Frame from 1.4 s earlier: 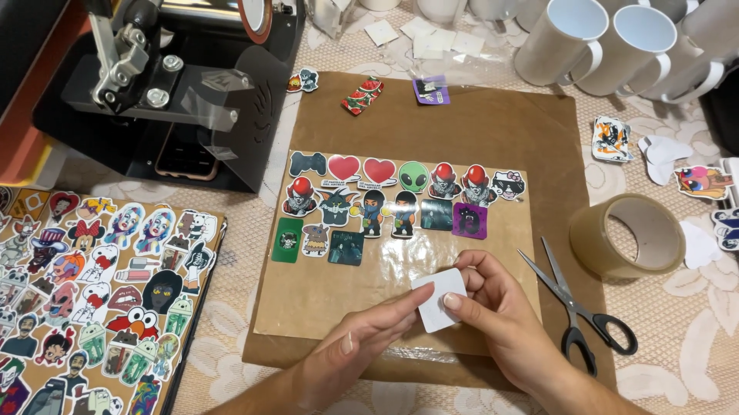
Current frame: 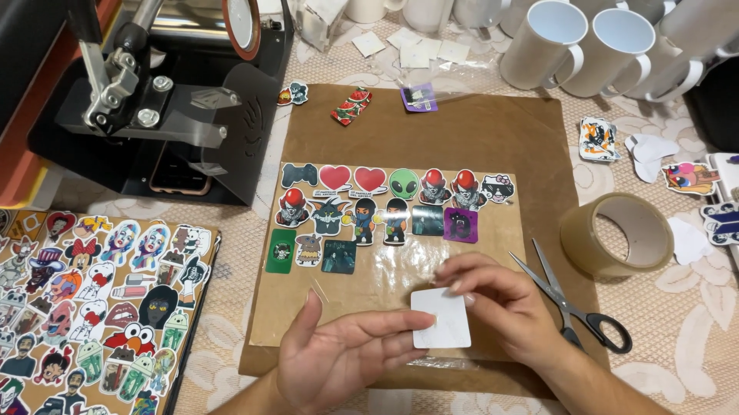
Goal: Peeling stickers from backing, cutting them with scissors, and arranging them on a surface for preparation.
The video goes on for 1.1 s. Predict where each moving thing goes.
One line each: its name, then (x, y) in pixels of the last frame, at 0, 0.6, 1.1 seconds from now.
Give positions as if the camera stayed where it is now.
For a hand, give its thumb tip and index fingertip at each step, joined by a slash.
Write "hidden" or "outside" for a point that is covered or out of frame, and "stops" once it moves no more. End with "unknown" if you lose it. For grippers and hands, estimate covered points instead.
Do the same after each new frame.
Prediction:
purple-blue square sticker with white back: (441, 318) (504, 220) (495, 223)
left hand: (314, 294)/(427, 319) (418, 388)/(442, 355) (418, 393)/(439, 350)
right hand: (465, 301)/(453, 290) (519, 203)/(522, 190) (511, 207)/(519, 191)

